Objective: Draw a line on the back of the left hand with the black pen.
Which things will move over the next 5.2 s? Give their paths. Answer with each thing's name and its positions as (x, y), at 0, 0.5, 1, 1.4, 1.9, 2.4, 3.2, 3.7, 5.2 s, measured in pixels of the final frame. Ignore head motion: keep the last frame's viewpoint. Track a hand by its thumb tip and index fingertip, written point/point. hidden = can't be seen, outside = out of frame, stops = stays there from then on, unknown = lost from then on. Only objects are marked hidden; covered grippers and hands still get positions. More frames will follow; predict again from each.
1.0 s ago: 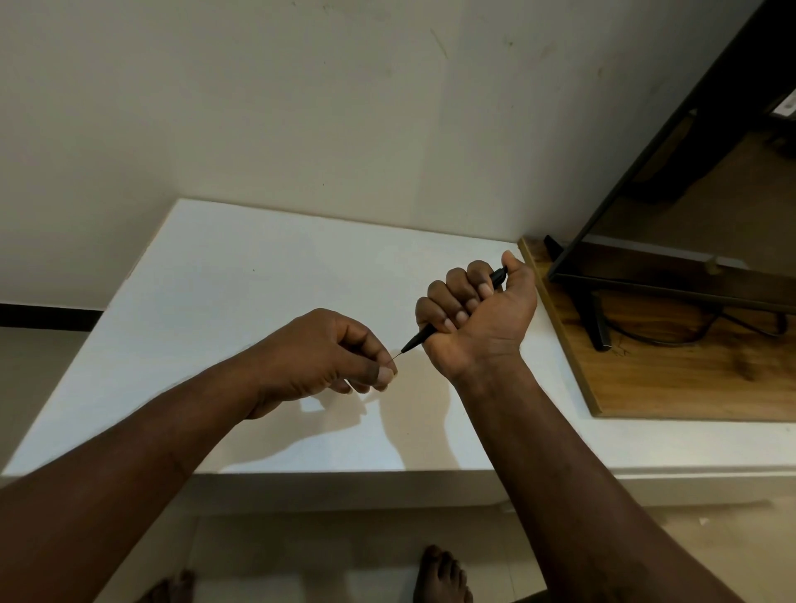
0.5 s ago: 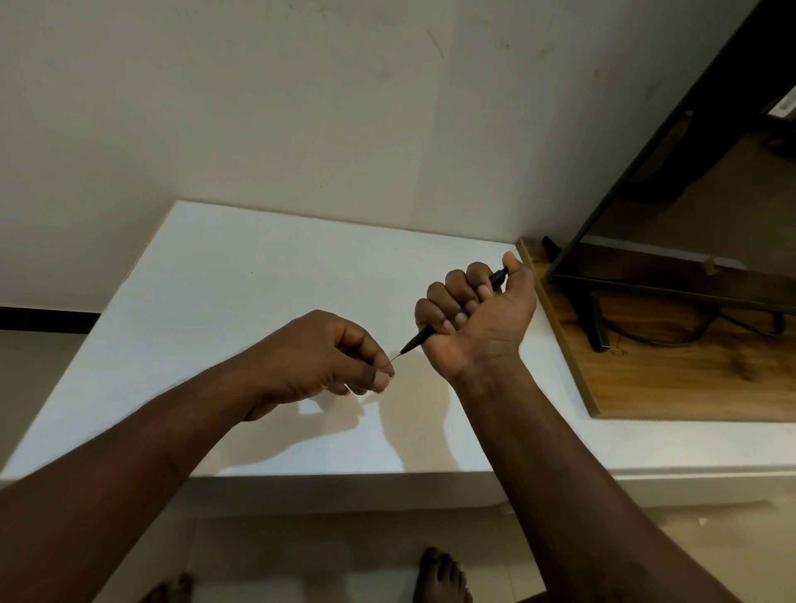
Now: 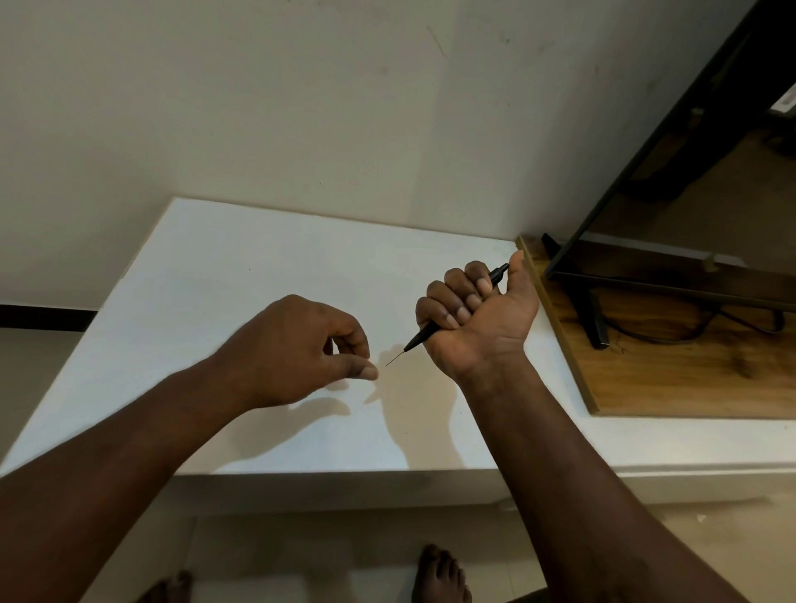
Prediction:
black pen: (455, 308) (453, 309) (452, 310) (452, 310) (450, 312) (449, 312) (441, 317) (438, 318) (432, 319)
left hand: (378, 372)/(362, 364) (392, 374)/(366, 370) (391, 376)/(365, 369) (387, 375)/(364, 367) (387, 372)/(363, 366) (388, 368)/(364, 364) (391, 367)/(366, 362) (392, 367)/(367, 362) (388, 362)/(341, 363)
right hand: (505, 254)/(479, 295) (500, 253)/(476, 295) (490, 258)/(479, 294) (489, 257)/(479, 294) (489, 259)/(477, 295) (488, 258)/(475, 295) (478, 260)/(469, 298) (474, 263)/(463, 300) (496, 255)/(455, 306)

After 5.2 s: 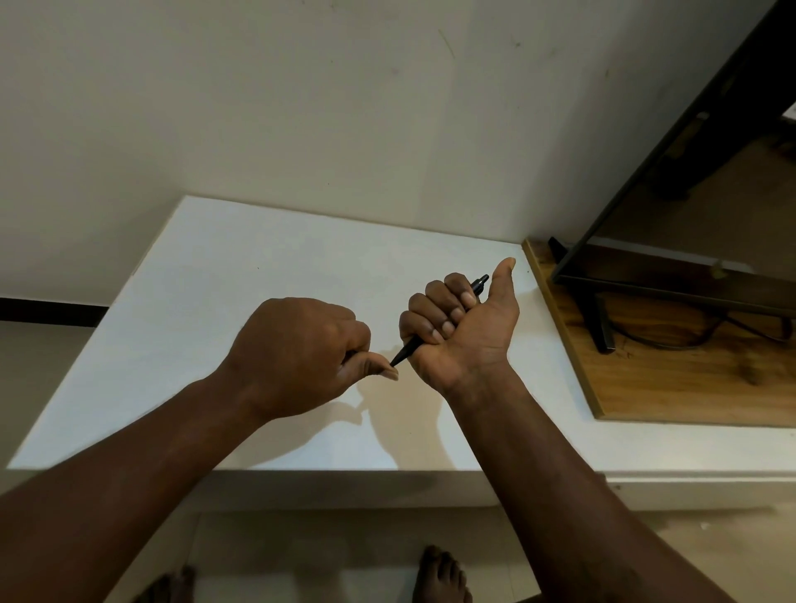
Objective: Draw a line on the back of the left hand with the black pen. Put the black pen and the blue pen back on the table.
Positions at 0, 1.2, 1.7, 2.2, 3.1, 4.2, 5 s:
black pen: (439, 321) (415, 304) (385, 275) (383, 297) (368, 349) stops
short blue pen-like tube: hidden hidden hidden (310, 348) (318, 341) (323, 337) (326, 341)
left hand: (395, 363)/(347, 363) (389, 340)/(388, 354) (370, 319)/(374, 335) (314, 316)/(304, 308) (331, 363)/(322, 302) (334, 359)/(327, 290) (333, 361)/(331, 298)
right hand: (503, 258)/(462, 308) (446, 252)/(399, 285) (380, 289)/(381, 292) (382, 310)/(385, 311) (369, 355)/(375, 354) (358, 336)/(379, 347) (362, 344)/(379, 350)

